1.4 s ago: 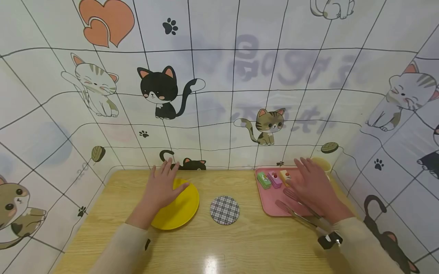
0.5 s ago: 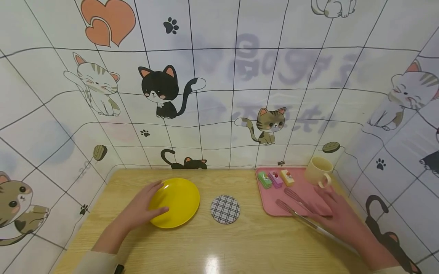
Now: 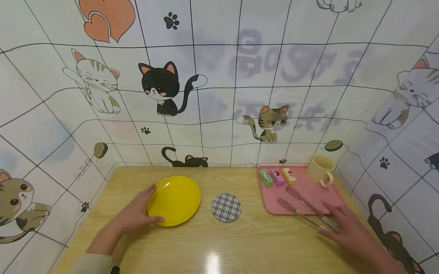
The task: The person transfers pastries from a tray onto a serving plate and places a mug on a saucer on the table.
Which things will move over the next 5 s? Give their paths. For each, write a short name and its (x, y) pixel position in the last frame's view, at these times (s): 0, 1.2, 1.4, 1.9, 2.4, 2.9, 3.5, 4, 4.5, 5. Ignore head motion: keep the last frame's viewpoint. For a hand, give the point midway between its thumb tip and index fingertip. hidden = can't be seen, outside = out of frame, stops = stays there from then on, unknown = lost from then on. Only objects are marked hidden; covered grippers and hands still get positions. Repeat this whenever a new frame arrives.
metal tongs with white grips: (313, 216) (314, 217) (314, 216) (311, 206) (298, 201) (291, 198) (290, 197) (287, 193) (272, 189) (247, 187)
green cake slice: (265, 178) (265, 178) (265, 178) (265, 178) (265, 178) (265, 178) (266, 176) (264, 172) (248, 170) (223, 171)
right hand: (322, 217) (329, 228) (329, 228) (324, 222) (310, 214) (302, 209) (302, 209) (301, 207) (287, 202) (263, 199)

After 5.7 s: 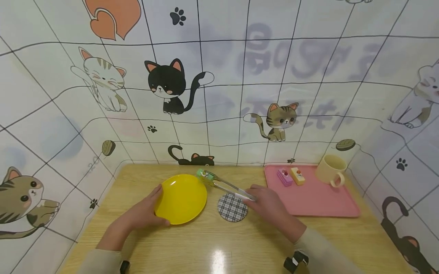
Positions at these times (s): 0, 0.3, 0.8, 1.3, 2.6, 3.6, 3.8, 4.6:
metal tongs with white grips: (230, 188) (221, 189) (214, 189) (211, 190) (235, 183) (291, 184) (297, 185) (304, 194)
green cake slice: (205, 175) (196, 179) (189, 180) stops
right hand: (246, 198) (237, 198) (228, 197) (225, 196) (248, 192) (302, 197) (307, 198) (316, 208)

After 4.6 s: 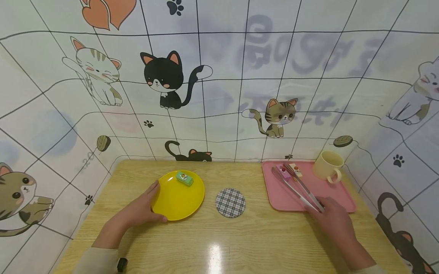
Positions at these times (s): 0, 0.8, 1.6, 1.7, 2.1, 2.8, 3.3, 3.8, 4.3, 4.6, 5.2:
metal tongs with white grips: (301, 190) (303, 192) (300, 190) (298, 189) (287, 187) (262, 187) (249, 189) (237, 192) (223, 193) (214, 197) (200, 196)
pink cake slice: (283, 172) (283, 172) (280, 169) (278, 168) (266, 166) (240, 168) (225, 172) (213, 177) (200, 181) (190, 185) (176, 186)
right hand: (313, 204) (317, 205) (313, 205) (311, 204) (301, 201) (278, 199) (266, 199) (254, 202) (242, 204) (233, 205) (216, 205)

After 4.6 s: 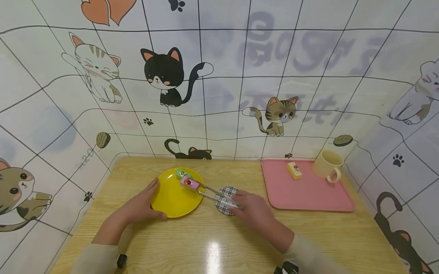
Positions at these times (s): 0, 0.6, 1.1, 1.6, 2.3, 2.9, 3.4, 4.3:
metal tongs with white grips: (214, 195) (200, 194) (194, 192) (193, 191) (193, 191) (201, 193) (230, 182) (281, 178)
pink cake slice: (190, 183) (176, 183) (172, 181) stops
right hand: (232, 203) (216, 203) (208, 202) (207, 201) (206, 200) (217, 201) (245, 194) (291, 191)

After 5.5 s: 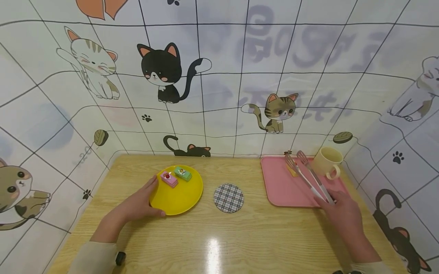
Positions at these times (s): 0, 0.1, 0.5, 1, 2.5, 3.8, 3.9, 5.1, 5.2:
metal tongs with white grips: (313, 181) (313, 182) (311, 185) (309, 186) (306, 186) (272, 183) (270, 183) (220, 194) (216, 195)
yellow cake slice: (293, 167) (293, 167) (293, 167) (293, 167) (287, 163) (248, 164) (246, 165) (193, 186) (189, 188)
right hand: (323, 193) (323, 195) (322, 199) (321, 201) (318, 200) (287, 196) (284, 196) (237, 200) (234, 200)

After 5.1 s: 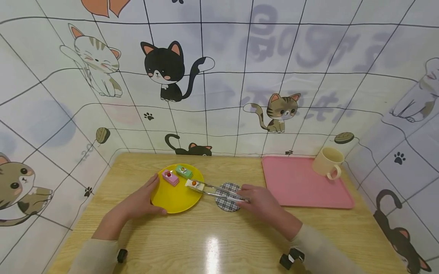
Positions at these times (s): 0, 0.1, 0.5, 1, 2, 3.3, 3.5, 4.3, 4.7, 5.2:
metal tongs with white grips: (221, 193) (217, 194) (204, 195) (199, 195) (195, 195) (240, 190) (250, 190) (286, 192) (302, 196) (313, 203)
yellow cake slice: (195, 185) (191, 186) (179, 189) (173, 189) (168, 193) stops
right hand: (238, 199) (235, 199) (222, 201) (215, 200) (212, 202) (256, 200) (266, 201) (300, 206) (316, 211) (328, 217)

